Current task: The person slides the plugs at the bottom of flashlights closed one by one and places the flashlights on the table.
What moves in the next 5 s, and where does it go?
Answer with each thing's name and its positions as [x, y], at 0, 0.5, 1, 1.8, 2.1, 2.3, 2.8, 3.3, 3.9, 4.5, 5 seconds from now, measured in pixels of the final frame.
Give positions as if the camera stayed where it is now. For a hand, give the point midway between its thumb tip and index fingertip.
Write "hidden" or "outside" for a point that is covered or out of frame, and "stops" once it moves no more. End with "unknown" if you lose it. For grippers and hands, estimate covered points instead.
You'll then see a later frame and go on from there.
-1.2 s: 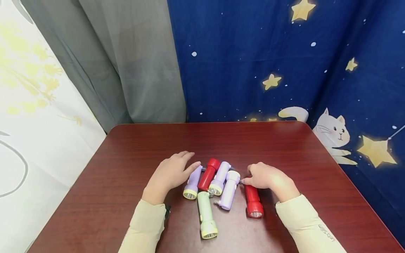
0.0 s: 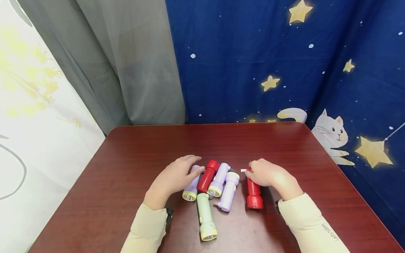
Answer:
red flashlight: [254, 189] [238, 170] [225, 164] [218, 159] [216, 157] [215, 157] [217, 158] [217, 159] [216, 160] stops
left hand: [199, 165] [219, 164] [224, 160] [218, 154] [214, 152] [213, 152] [215, 152] [216, 154] stops
right hand: [245, 175] [231, 156] [220, 149] [215, 145] [215, 145] [215, 146] [215, 147] [214, 148] [212, 150] stops

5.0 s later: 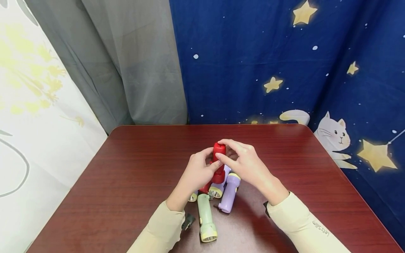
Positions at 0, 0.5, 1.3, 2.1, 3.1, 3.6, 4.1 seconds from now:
red flashlight: [218, 162] [219, 163] [218, 162] [219, 162] [217, 164] [207, 155] [189, 143]
left hand: [218, 157] [218, 157] [218, 156] [217, 155] [215, 159] [204, 149] [185, 136]
right hand: [213, 152] [214, 152] [214, 153] [215, 151] [217, 151] [217, 155] [218, 163]

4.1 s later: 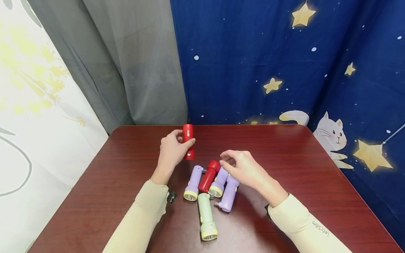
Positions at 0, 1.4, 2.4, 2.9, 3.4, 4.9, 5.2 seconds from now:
red flashlight: [189, 142] [163, 146] [164, 146] [164, 146] hidden [163, 146] [163, 146]
left hand: [185, 135] [157, 142] [159, 142] [159, 142] [170, 134] [208, 159] [211, 160]
right hand: [216, 161] [222, 170] [226, 173] [227, 174] [229, 175] [229, 179] [228, 174]

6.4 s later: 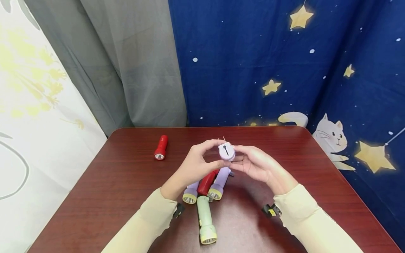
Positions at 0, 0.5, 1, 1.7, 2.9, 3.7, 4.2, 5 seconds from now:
purple flashlight with yellow rim: [227, 152] [223, 148] [220, 147] [217, 150] [221, 158] stops
left hand: [224, 154] [221, 146] [217, 141] [215, 141] [218, 149] stops
right hand: [225, 148] [221, 151] [218, 153] [219, 152] [216, 149] [217, 151] stops

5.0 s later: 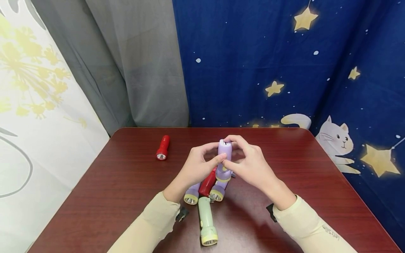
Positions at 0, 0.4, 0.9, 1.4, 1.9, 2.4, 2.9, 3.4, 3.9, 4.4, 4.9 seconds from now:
purple flashlight with yellow rim: [224, 160] [224, 158] [223, 159] [222, 160] [221, 161] [223, 159] [224, 158] [223, 160] [222, 159] [218, 156] [209, 148]
left hand: [222, 151] [222, 150] [222, 151] [220, 151] [218, 150] [218, 149] [222, 153] [219, 151] [217, 150] [216, 147] [206, 139]
right hand: [220, 152] [219, 153] [220, 154] [217, 153] [217, 150] [220, 146] [221, 145] [219, 146] [219, 145] [222, 144] [219, 162]

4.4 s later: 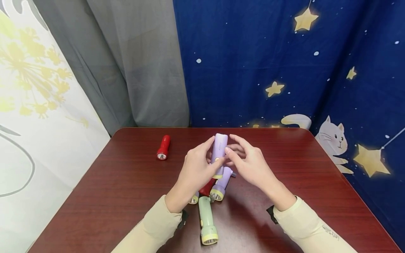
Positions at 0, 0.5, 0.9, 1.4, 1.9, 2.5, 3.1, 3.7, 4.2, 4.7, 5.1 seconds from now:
purple flashlight with yellow rim: [219, 156] [210, 148] [200, 141] [189, 139] [187, 143] [185, 147] [185, 147] [185, 147] hidden hidden hidden
left hand: [217, 148] [207, 140] [197, 134] [187, 134] [184, 140] [181, 143] [180, 143] [181, 139] [192, 134] [199, 137] [196, 143]
right hand: [223, 144] [220, 162] [219, 170] [220, 171] [219, 174] [219, 178] [223, 175] [223, 172] [223, 170] [220, 177] [221, 174]

